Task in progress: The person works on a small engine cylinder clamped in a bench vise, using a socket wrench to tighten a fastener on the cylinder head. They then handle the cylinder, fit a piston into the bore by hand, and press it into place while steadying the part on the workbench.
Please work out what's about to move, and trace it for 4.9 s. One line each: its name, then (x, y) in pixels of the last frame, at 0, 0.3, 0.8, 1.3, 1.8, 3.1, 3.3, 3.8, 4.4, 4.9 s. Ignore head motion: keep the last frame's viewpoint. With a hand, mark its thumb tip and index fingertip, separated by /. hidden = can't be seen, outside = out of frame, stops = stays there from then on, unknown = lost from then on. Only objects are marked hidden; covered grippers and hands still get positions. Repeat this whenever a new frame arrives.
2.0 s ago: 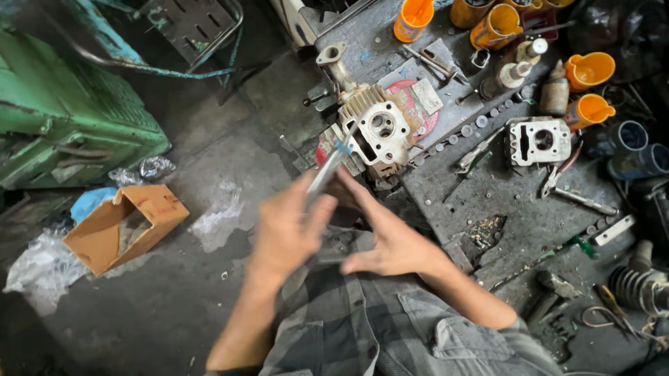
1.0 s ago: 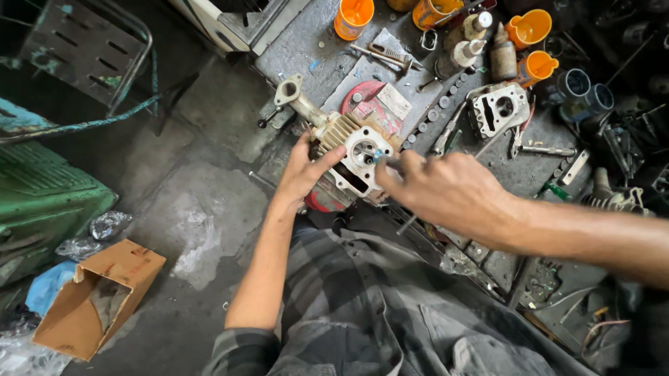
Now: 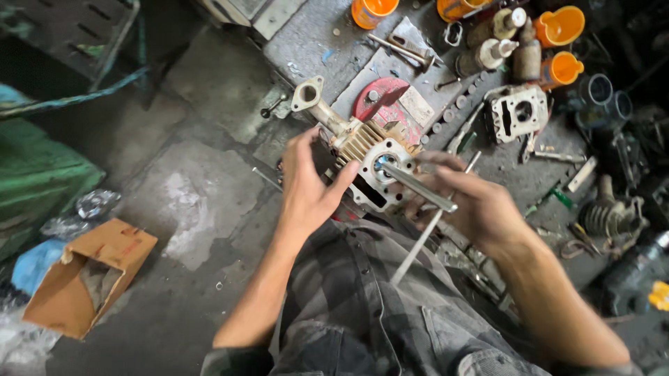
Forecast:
T-handle metal tool with blue tip: (418, 187) (414, 188) (407, 194) (417, 192) (404, 201) (409, 198) (441, 203) (417, 192) stops
left hand: (357, 161)/(317, 122) (397, 253)/(377, 258) (412, 267)/(393, 215) (514, 150)/(458, 127) (387, 278)/(358, 238) (403, 257)/(377, 193) (532, 124)/(506, 100) (409, 251)/(383, 260) (524, 153)/(503, 131) (457, 225)/(400, 228)
right hand: (444, 165)/(424, 159) (468, 212)/(437, 156) (438, 231)/(427, 186) (470, 203)/(445, 167) (427, 216)/(416, 174) (448, 227)/(430, 193) (440, 201)/(433, 198) (468, 213)/(440, 177) (430, 224)/(430, 191) (497, 198)/(509, 139)

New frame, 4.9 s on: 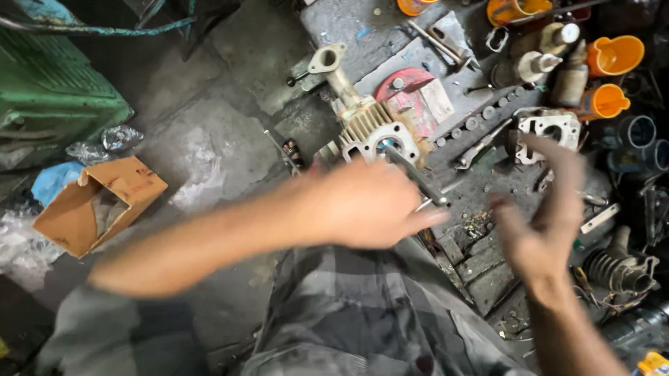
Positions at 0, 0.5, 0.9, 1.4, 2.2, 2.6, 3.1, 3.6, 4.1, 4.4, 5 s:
T-handle metal tool with blue tip: (415, 178) (402, 167) (423, 190) (398, 165) (430, 193) (399, 168) (437, 209) (408, 170) (434, 207) (417, 180) (403, 168)
left hand: (444, 217)/(388, 210) (408, 284)/(435, 242) (588, 203)/(551, 192) (373, 300)/(392, 251) (517, 162)/(446, 151) (392, 277)/(392, 231) (532, 241)/(513, 219) (382, 237)/(374, 209) (569, 174)/(541, 159) (554, 140)/(503, 132) (444, 265)/(460, 215)
right hand: (492, 196)/(520, 133) (413, 231)/(393, 184) (445, 207)/(437, 176) (400, 220)/(391, 169) (497, 194)/(521, 147) (414, 211)/(387, 161) (423, 204)/(414, 192) (409, 208)/(401, 174) (425, 186)/(419, 183) (474, 185)/(478, 153) (415, 219)/(405, 180)

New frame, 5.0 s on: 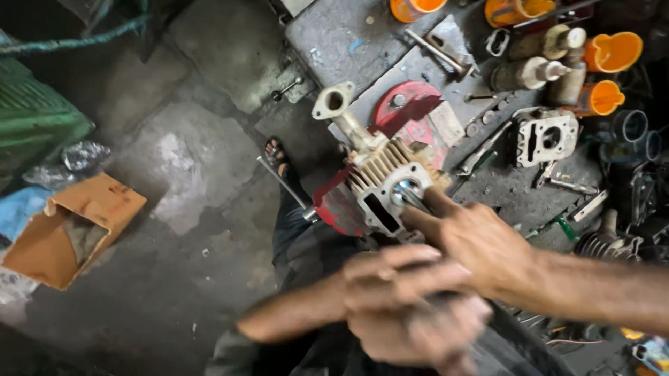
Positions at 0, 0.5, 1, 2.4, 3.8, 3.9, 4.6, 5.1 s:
T-handle metal tool with blue tip: (421, 209) (433, 216) (433, 216) (457, 235) (431, 210) (438, 222) hidden hidden
left hand: (496, 348)/(509, 295) (587, 185)/(494, 169) (474, 291)/(444, 251) (623, 172)/(609, 141) (600, 168)/(575, 154) (503, 177)/(521, 146) (552, 196)/(553, 165) (491, 224)/(422, 213)
right hand: (430, 248)/(415, 205) (498, 224)/(496, 179) (513, 191)/(513, 132) (440, 231)/(432, 193) (476, 230)/(474, 191) (532, 228)/(574, 184) (434, 226)/(437, 221) (517, 231)/(550, 183)

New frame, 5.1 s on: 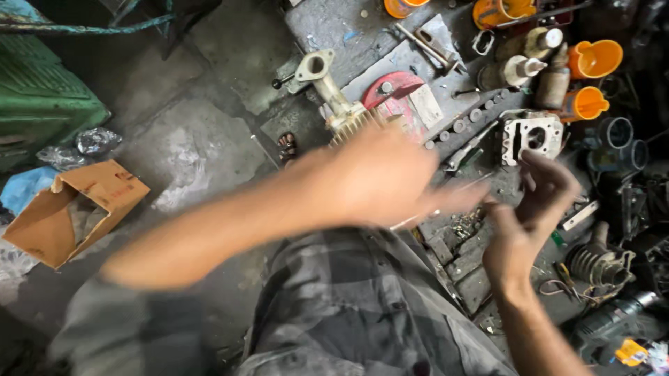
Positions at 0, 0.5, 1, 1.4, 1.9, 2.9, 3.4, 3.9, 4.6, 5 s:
T-handle metal tool with blue tip: hidden (395, 177) (418, 195) (536, 226) (545, 193) (404, 191) (394, 181) (412, 196) (386, 167) (412, 193)
left hand: (459, 195)/(397, 187) (402, 288)/(402, 250) (546, 213)/(532, 200) (249, 59)/(260, 57) (259, 283)/(259, 281) (347, 303)/(359, 272) (433, 287)/(434, 266) (546, 176)/(487, 155) (481, 239)/(474, 198) (561, 167)/(507, 156)
right hand: (480, 199)/(510, 151) (402, 235)/(390, 197) (454, 216)/(422, 196) (543, 310)/(526, 301) (532, 204)/(539, 181) (417, 210)/(401, 173) (414, 243)/(392, 201) (479, 194)/(487, 159) (390, 210)/(397, 186) (468, 205)/(458, 171)

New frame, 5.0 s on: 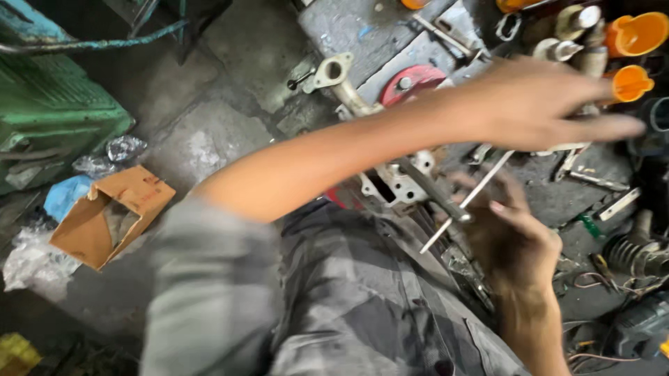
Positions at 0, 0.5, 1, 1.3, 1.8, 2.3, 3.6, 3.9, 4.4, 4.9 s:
T-handle metal tool with blue tip: (434, 191) (412, 175) (453, 211) (487, 237) (583, 203) hidden (404, 213) (407, 263) (399, 280) (388, 279)
left hand: (599, 161)/(538, 149) (395, 311)/(406, 268) (542, 220)/(533, 212) (608, 82)/(613, 69) (254, 239)/(232, 236) (237, 194)/(234, 190) (411, 228)/(406, 210) (405, 268)/(408, 254) (399, 286)/(400, 273) (396, 284)/(394, 270)
right hand: (496, 205)/(483, 169) (418, 228)/(396, 172) (451, 189)/(461, 208) (583, 319)/(529, 260) (563, 230)/(536, 222) (564, 223)/(545, 227) (528, 268)/(552, 244) (504, 276)/(514, 251) (449, 275)/(458, 233) (414, 283)/(396, 253)

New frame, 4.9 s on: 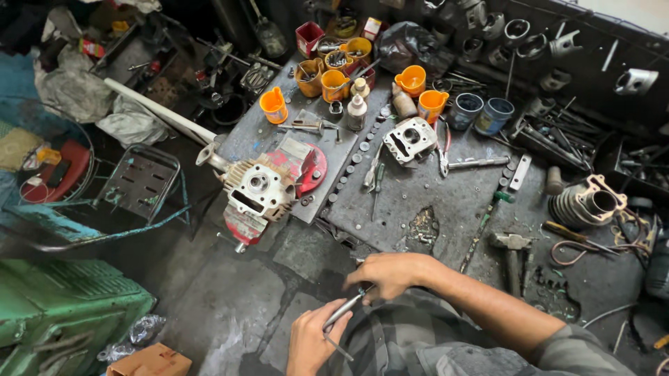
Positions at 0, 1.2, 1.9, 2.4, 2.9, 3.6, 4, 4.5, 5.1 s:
T-handle metal tool with blue tip: (341, 311) (368, 334) (349, 361) outside (298, 358) (302, 368) (332, 356) (332, 363) (321, 300)
grey striped rag: hidden hidden (380, 259) (391, 280) (408, 316) (342, 338) (348, 328) (327, 320) (334, 283)
left hand: (348, 312)/(342, 299) (372, 339)/(369, 327) (347, 371)/(347, 357) outside (289, 370)/(290, 360) outside/(309, 369) (321, 362)/(330, 340) (319, 359)/(293, 337) (320, 294)/(315, 295)
right hand: (367, 306)/(342, 285) (385, 341)/(394, 328) (400, 322)/(399, 293) (389, 269)/(394, 254) (491, 333)/(467, 305) outside/(339, 355) outside/(334, 348) (345, 370)/(328, 347) (346, 312)/(336, 292)

